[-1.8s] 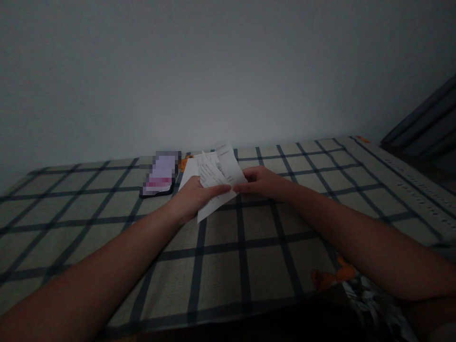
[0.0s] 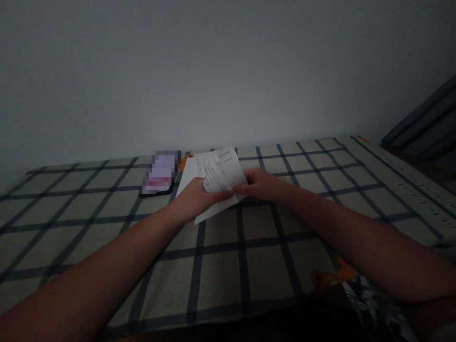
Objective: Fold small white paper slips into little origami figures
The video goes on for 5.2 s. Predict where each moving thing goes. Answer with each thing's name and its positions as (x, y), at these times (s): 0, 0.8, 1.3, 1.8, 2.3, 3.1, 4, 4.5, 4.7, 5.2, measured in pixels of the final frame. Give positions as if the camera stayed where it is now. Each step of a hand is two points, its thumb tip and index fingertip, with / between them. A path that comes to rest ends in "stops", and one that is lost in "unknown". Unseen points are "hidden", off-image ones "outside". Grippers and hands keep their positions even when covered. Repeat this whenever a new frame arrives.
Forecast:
left hand: (233, 193)/(231, 177) (233, 190)/(232, 174) (233, 191)/(231, 176) (233, 192)/(233, 178) (234, 196)/(234, 185) (229, 193)/(230, 186) (231, 193)/(230, 185) (231, 193)/(231, 186) (231, 193)/(231, 185) (229, 189)/(231, 174)

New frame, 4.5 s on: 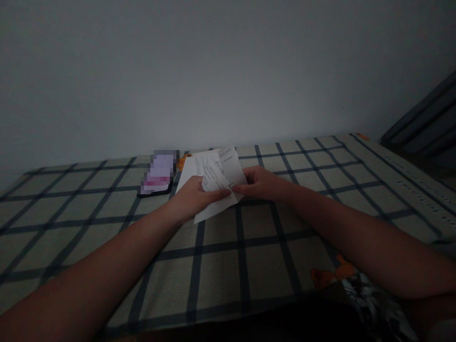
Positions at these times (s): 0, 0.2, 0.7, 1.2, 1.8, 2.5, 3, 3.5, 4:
left hand: (230, 192)/(230, 185) (230, 192)/(230, 184) (228, 188)/(230, 173) (231, 195)/(232, 186) (230, 194)/(232, 185) (229, 195)/(231, 186) (230, 195)/(231, 185) (231, 195)/(232, 186) (230, 197)/(232, 190)

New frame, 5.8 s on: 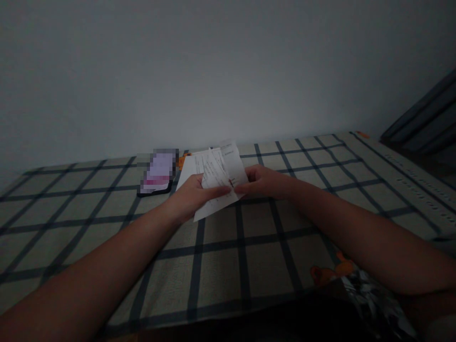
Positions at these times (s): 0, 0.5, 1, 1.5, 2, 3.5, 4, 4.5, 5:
white printed paper slip: (216, 180) (214, 180) (213, 179) (214, 179) (213, 179) (211, 177) (210, 176) stops
narrow white paper strip: (234, 163) (232, 165) (233, 161) (229, 164) (229, 160) (240, 154) (244, 144) (247, 151) (240, 162)
left hand: (229, 190)/(229, 182) (232, 195)/(231, 175) (231, 194)/(231, 174) (233, 191)/(230, 177) (231, 191)/(229, 172) (226, 182)/(224, 166) stops
right hand: (235, 193)/(227, 190) (233, 194)/(229, 192) (233, 191)/(227, 188) (230, 191)/(227, 190) (231, 190)/(228, 189) (231, 183)/(228, 178) (232, 177)/(232, 176) (251, 168)/(253, 171) (254, 155)/(256, 161)

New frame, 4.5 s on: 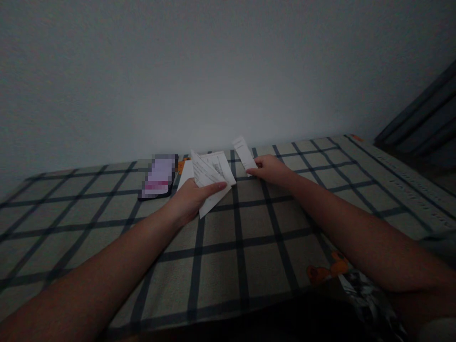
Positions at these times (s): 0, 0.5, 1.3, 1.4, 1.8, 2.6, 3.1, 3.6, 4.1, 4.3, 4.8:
white printed paper slip: (210, 179) (208, 177) (208, 177) (207, 175) (207, 175) (224, 170) (211, 169) (219, 172) (214, 171) (214, 168) (215, 175)
narrow white paper strip: (244, 155) (239, 166) (238, 164) (236, 164) (237, 159) stops
left hand: (226, 184)/(225, 170) (225, 182)/(224, 170) (224, 182)/(223, 170) (223, 180)/(221, 169) (224, 179)/(218, 166) (226, 187)/(219, 163) (210, 175)/(203, 157) (213, 175)/(207, 159) (213, 180)/(207, 157) (215, 179)/(212, 155) (222, 183)/(216, 165)
right hand: (249, 171)/(251, 174) (252, 159)/(254, 165) (242, 172)/(238, 166) (241, 176)/(237, 171) (240, 172)/(237, 165) (227, 179)/(234, 183) (236, 171)/(243, 178) (238, 181)/(231, 159) (233, 196)/(222, 184) (231, 187)/(226, 186) (230, 175)/(232, 176)

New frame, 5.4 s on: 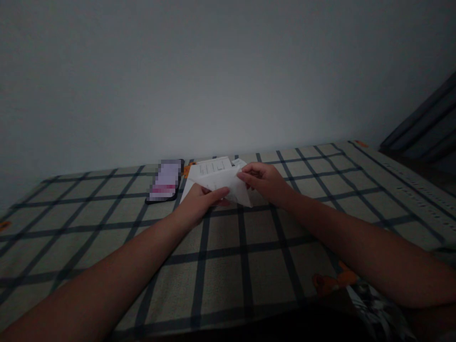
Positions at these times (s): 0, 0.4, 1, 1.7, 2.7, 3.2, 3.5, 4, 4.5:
white printed paper slip: (222, 184) (223, 186) (222, 187) (225, 190) (228, 181) (229, 178) (227, 181) (228, 185) (227, 186)
left hand: (229, 188)/(225, 168) (230, 190)/(227, 172) (229, 189)/(230, 181) (227, 189)/(228, 184) (226, 182)/(225, 188) (225, 181)/(225, 184) (222, 177)/(224, 182) (224, 181)/(224, 187) (220, 175)/(222, 181)
right hand: (237, 176)/(240, 180) (237, 177)/(241, 182) (239, 175)/(242, 185) (244, 169)/(244, 183) (244, 168)/(248, 178) (246, 167)/(251, 176) (244, 169)/(249, 179) (241, 173)/(248, 187) (241, 177)/(248, 189)

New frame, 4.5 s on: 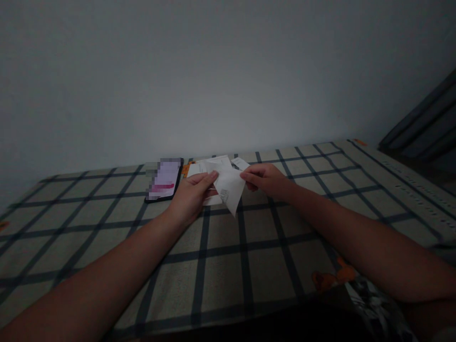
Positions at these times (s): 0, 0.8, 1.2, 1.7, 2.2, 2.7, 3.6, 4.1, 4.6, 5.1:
white printed paper slip: (227, 184) (228, 184) (228, 184) (230, 181) (231, 166) (223, 177) (224, 180) (224, 184) (225, 188) (225, 192)
left hand: (219, 173)/(222, 179) (214, 171)/(214, 173) (211, 169)/(211, 171) (208, 168)/(207, 164) (197, 163)/(203, 174) (222, 180)/(227, 180) (221, 177)/(224, 178) (221, 177)/(223, 182) (218, 173)/(223, 177) (218, 173)/(220, 176)
right hand: (241, 175)/(248, 188) (241, 175)/(250, 187) (241, 176)/(250, 188) (244, 171)/(254, 183) (251, 166)/(251, 175) (247, 178)/(238, 166) (238, 179)/(244, 185) (241, 172)/(244, 187) (237, 181)/(245, 191) (236, 183)/(245, 193)

